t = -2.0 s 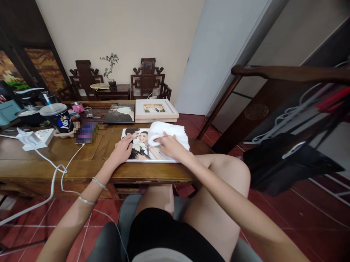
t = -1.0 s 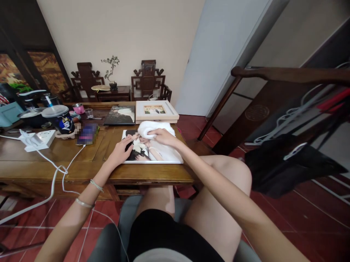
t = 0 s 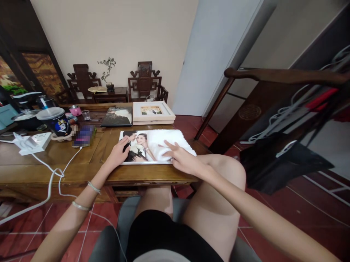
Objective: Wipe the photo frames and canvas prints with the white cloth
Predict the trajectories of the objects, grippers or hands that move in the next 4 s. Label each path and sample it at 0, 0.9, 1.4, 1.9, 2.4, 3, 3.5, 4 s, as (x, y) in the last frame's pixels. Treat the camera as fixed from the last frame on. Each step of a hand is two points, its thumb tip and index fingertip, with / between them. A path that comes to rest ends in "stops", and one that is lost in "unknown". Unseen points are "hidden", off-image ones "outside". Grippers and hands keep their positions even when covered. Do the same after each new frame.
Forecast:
white cloth: (168, 143) (162, 137) (161, 142) (159, 137) (161, 143) (161, 142) (159, 141) (155, 136)
right hand: (176, 160)/(159, 157) (168, 150)/(153, 149) (169, 154)/(154, 154) (166, 150)/(151, 149) (171, 155)/(155, 156) (168, 155)/(153, 154) (164, 155)/(149, 153) (157, 149)/(144, 146)

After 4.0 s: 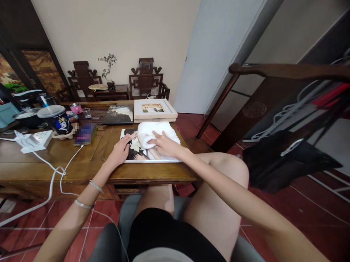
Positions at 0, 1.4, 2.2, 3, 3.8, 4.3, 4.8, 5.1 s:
white cloth: (157, 134) (158, 148) (149, 154) (137, 127) (166, 149) (162, 129) (166, 151) (160, 129)
right hand: (159, 147)/(146, 144) (162, 164)/(146, 161) (154, 171)/(139, 171) (136, 136)/(128, 136) (178, 166)/(160, 166) (164, 138)/(152, 136) (178, 167)/(160, 169) (164, 137)/(152, 137)

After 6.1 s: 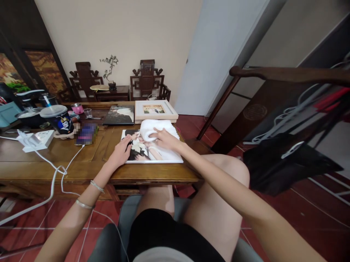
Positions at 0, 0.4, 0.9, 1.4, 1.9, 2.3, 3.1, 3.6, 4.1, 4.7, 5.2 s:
white cloth: (158, 131) (158, 149) (148, 130) (156, 151) (164, 135) (148, 151) (139, 129) (173, 149) (163, 131) (144, 138) (190, 122)
white wedding photo print with gold stand: (151, 146) (151, 146) (151, 146) (151, 146) (151, 146) (151, 146) (151, 146) (151, 146) (151, 146) (151, 144) (166, 124)
left hand: (130, 145)/(134, 138) (130, 146)/(134, 138) (130, 145)/(134, 138) (130, 146)/(135, 138) (130, 142)/(132, 134) (125, 135)/(128, 131) (132, 145)/(136, 140) (132, 145)/(136, 140) (132, 144)/(135, 138) (115, 119)/(116, 112) (140, 140)/(135, 134)
right hand: (160, 142)/(147, 139) (160, 166)/(144, 162) (146, 140)/(136, 136) (159, 166)/(144, 163) (156, 146)/(146, 143) (149, 167)/(134, 167) (139, 137)/(130, 137) (180, 166)/(163, 164) (160, 141)/(149, 138) (135, 160)/(127, 150) (184, 110)/(185, 107)

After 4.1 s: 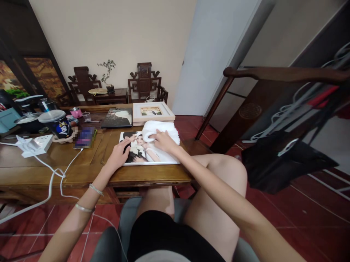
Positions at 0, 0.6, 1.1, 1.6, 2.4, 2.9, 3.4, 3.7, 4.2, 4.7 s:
white cloth: (161, 132) (141, 140) (184, 124) (202, 126) (168, 143) (161, 133) (172, 154) (162, 133) (172, 157) (160, 130)
white wedding photo print with gold stand: (149, 148) (148, 146) (162, 126) (143, 143) (144, 149) stops
left hand: (130, 146)/(133, 141) (111, 123)/(113, 116) (137, 143)/(133, 137) (118, 137)/(118, 140) (128, 152)/(121, 148) (127, 152)/(126, 145) (127, 151)/(127, 144) stops
right hand: (158, 143)/(147, 140) (133, 162)/(125, 153) (178, 112)/(180, 109) (198, 128)/(205, 125) (174, 158)/(156, 156) (164, 142)/(150, 140) (182, 171)/(161, 171) (165, 144)/(151, 142) (184, 175)/(163, 174) (161, 137)/(149, 137)

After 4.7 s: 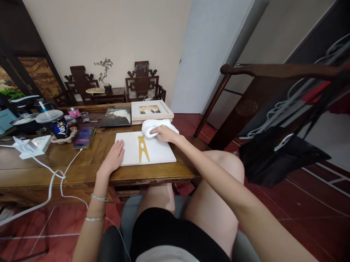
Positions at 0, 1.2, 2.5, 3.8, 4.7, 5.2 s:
white cloth: (159, 128) (157, 136) (151, 153) (134, 141) (129, 131) (165, 137)
left hand: (124, 149)/(125, 142) (124, 149)/(125, 142) (123, 149)/(125, 143) (119, 141)/(120, 134) (124, 148)/(126, 142) (127, 149)/(126, 144)
right hand: (160, 135)/(148, 135) (153, 148)/(142, 144) (153, 167)/(138, 167) (128, 157)/(123, 155) (124, 137)/(120, 140) (171, 148)/(157, 150)

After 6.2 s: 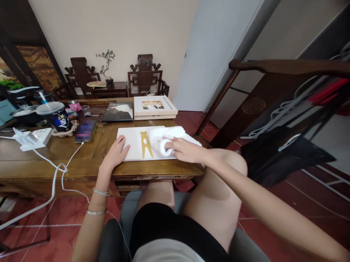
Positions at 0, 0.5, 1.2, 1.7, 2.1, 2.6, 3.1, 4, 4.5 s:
white cloth: (170, 140) (164, 128) (172, 150) (144, 125) (168, 127) (143, 127) (145, 143) (145, 148) (138, 145)
left hand: (129, 146)/(128, 138) (129, 145)/(127, 138) (127, 144)/(128, 138) (125, 144)/(127, 138) (125, 145)/(127, 138) (125, 144)/(128, 138) (125, 145)/(128, 138) (125, 144)/(127, 138) (118, 133)/(121, 128)
right hand: (176, 151)/(167, 155) (166, 135)/(159, 137) (187, 161)/(176, 166) (141, 128)/(133, 128) (164, 128)/(157, 125) (137, 136)/(133, 137) (143, 153)/(137, 156) (149, 161)/(141, 164) (136, 159)/(128, 161)

